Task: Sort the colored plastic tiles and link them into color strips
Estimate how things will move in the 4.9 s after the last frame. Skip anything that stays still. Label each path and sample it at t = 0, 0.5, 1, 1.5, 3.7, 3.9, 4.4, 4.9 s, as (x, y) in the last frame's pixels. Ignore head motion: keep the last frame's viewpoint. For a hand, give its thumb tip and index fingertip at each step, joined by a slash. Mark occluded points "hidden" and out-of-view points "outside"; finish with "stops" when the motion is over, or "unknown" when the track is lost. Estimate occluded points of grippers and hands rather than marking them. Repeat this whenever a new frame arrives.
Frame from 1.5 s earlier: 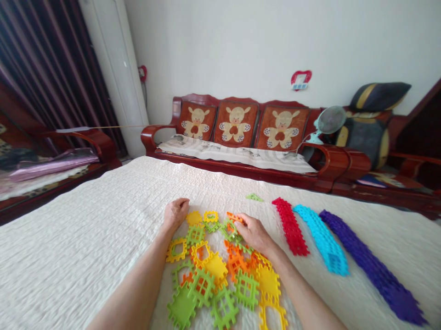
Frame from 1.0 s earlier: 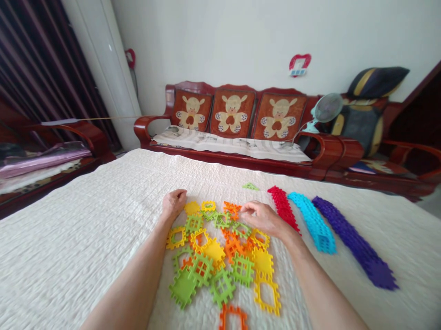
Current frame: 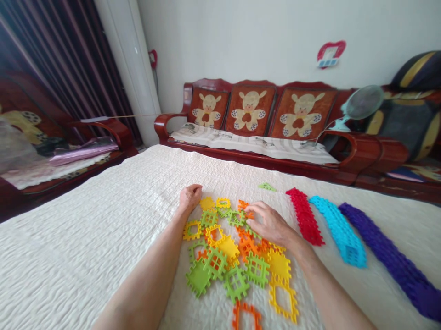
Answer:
green triangular tile: (267, 187) (267, 187) (267, 187) (267, 187) (264, 186) (265, 187) (265, 205) (266, 195)
right hand: (251, 220)/(245, 213) (250, 215)/(245, 210) (252, 215)/(248, 211) (256, 214)/(250, 211) (269, 189)/(262, 184) (269, 190)/(265, 187) (271, 210)/(270, 206) (272, 201)/(268, 197)

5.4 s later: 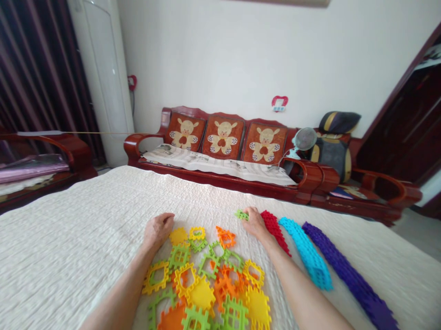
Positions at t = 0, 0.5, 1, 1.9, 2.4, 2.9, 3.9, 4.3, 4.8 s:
green tile with rounded opening: (209, 264) (209, 264) (209, 264) (210, 266) (226, 228) (245, 232) (245, 218) (241, 219) (244, 215)
right hand: (247, 220)/(243, 214) (247, 219)/(244, 216) (249, 220)/(245, 216) (221, 249)/(216, 248) (233, 226)/(231, 221) (255, 241)/(245, 226) (249, 226)/(245, 211) (243, 226)/(240, 211) (249, 223)/(244, 208)

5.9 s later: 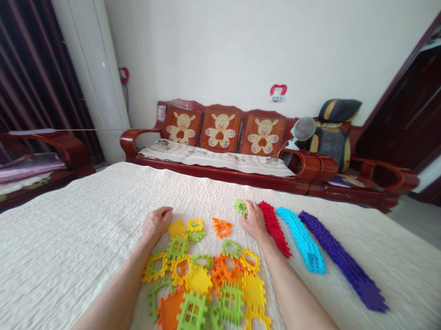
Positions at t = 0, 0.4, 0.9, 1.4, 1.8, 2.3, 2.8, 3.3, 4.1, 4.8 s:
green four-pane window tile: (196, 236) (196, 236) (197, 236) (197, 224) (210, 222) (208, 224) (241, 207) stops
right hand: (246, 215)/(242, 202) (231, 215)/(225, 210) (204, 242)/(196, 234) (209, 222)/(202, 222) (213, 222)/(211, 212) (209, 231)/(209, 218) (237, 210)/(243, 206) (240, 212)/(248, 212) stops

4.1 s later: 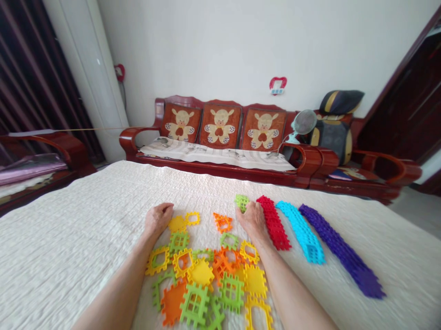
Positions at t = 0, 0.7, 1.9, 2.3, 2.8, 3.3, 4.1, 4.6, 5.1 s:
green arch frame tile: (229, 241) (229, 241) (228, 239) (241, 205) (241, 206) (241, 205) (241, 205) hidden hidden
green open frame tile: (203, 256) (203, 256) (203, 256) (203, 256) (203, 256) (203, 256) (247, 224) (243, 218) (241, 204)
right hand: (240, 208)/(248, 207) (240, 206)/(247, 206) (233, 248)/(232, 237) (245, 212)/(243, 201) (246, 212)/(242, 199) (216, 226)/(213, 220) (250, 221)/(244, 221) (238, 220)/(246, 214) (240, 207)/(246, 202)

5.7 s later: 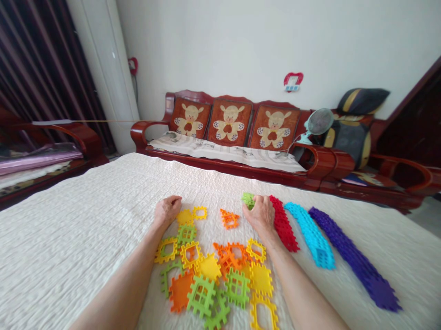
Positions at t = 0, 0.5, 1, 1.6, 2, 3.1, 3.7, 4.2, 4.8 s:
green four-pane window tile: (237, 287) (237, 287) (237, 283) (257, 230) (249, 237) (256, 213) (254, 209) stops
left hand: (178, 201)/(181, 200) (177, 202)/(180, 199) (171, 214)/(177, 210) (174, 214)/(178, 211) (174, 214)/(179, 212) (175, 213)/(179, 211) (175, 213)/(180, 211) (170, 214)/(178, 209) (161, 211)/(168, 204)
right hand: (247, 204)/(255, 200) (245, 238)/(242, 238) (243, 298)/(247, 280) (269, 234)/(265, 233) (258, 242)/(256, 241) (253, 221)/(259, 209) (250, 214)/(260, 206) (232, 222)/(227, 217) (192, 231)/(191, 228)

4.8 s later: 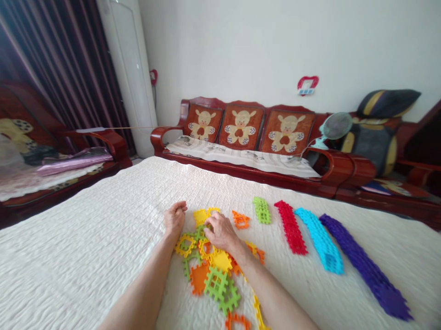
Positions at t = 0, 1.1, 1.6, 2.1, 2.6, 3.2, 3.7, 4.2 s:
green four-pane window tile: (203, 233) (242, 221) (259, 231) (264, 217) (263, 219) (265, 219) (269, 222) (269, 222)
left hand: (180, 209)/(186, 204) (182, 210)/(187, 204) (183, 210)/(187, 205) (183, 210)/(187, 205) (183, 210)/(188, 205) (183, 209)/(188, 204) (200, 226)/(206, 221) (207, 235)/(210, 230)
right hand: (207, 228)/(206, 225) (246, 219)/(247, 219) (257, 235)/(264, 226) (261, 221)/(269, 215) (259, 221)/(269, 216) (261, 222)/(271, 217) (259, 254)/(255, 244) (270, 278)/(264, 264)

